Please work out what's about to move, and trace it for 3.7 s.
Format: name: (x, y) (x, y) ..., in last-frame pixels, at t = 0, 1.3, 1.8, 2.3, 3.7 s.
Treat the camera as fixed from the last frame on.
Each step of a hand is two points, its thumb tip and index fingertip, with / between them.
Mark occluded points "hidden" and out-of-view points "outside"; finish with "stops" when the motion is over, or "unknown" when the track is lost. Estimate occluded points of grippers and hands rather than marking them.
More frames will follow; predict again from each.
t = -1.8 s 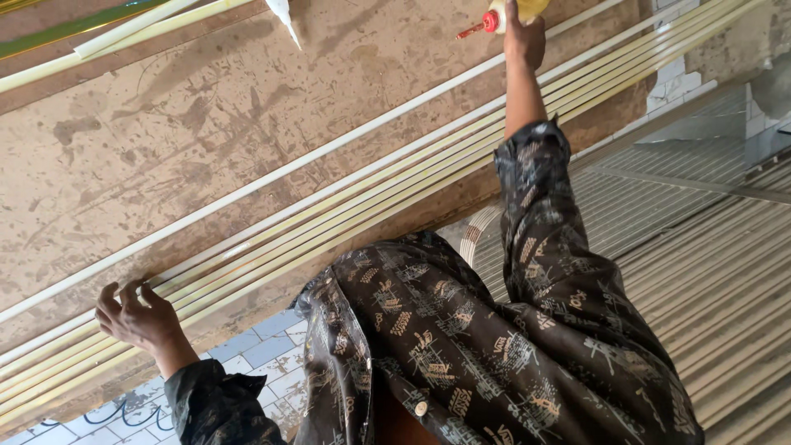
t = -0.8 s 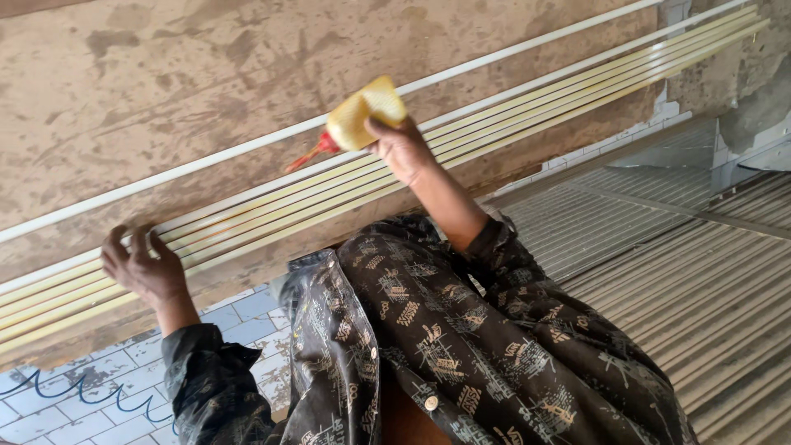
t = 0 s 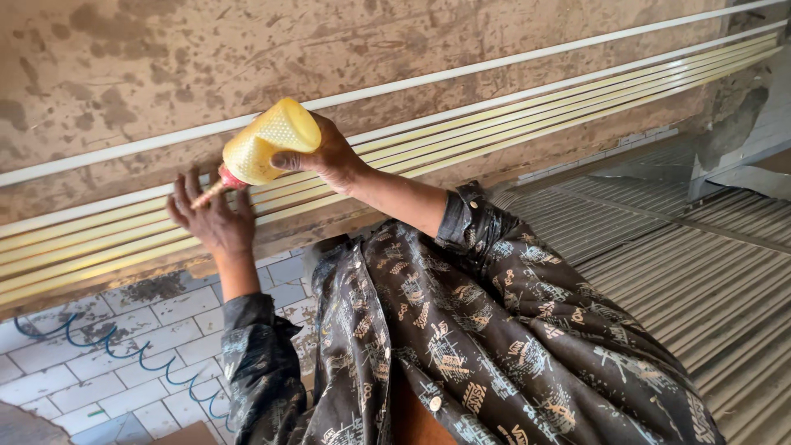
yellow glue bottle with red nozzle: (269, 143) hidden hidden hidden (582, 101)
left hand: (247, 180)/(216, 161) (339, 160)/(306, 125) (341, 159)/(308, 122) (331, 169)/(298, 131) (457, 108)/(456, 101)

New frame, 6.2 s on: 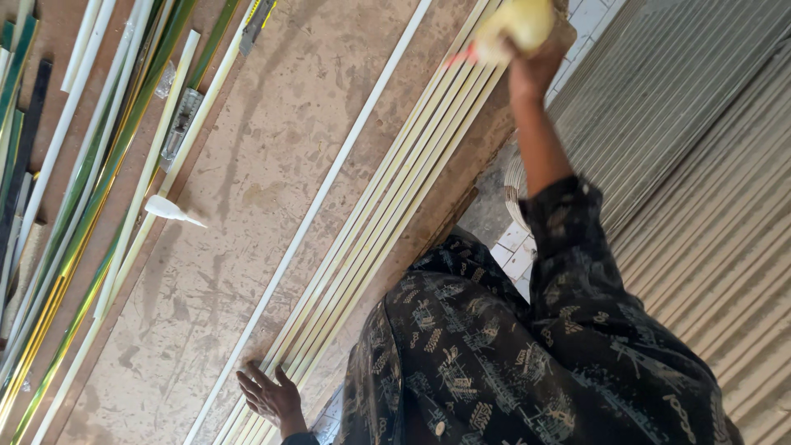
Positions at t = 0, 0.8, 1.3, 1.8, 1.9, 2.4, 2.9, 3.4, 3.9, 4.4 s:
yellow glue bottle with red nozzle: (512, 28) (321, 89) stops
left hand: (277, 361)/(242, 359) (286, 339)/(270, 333) (283, 343)/(271, 339) (283, 343)/(273, 338) (283, 343)/(273, 338) (282, 348)/(273, 342) (277, 360)/(270, 353) (282, 350)/(273, 343) (276, 327)/(269, 322) (320, 370)/(301, 366)
right hand: (500, 30)/(535, 12) (386, 27)/outside unknown

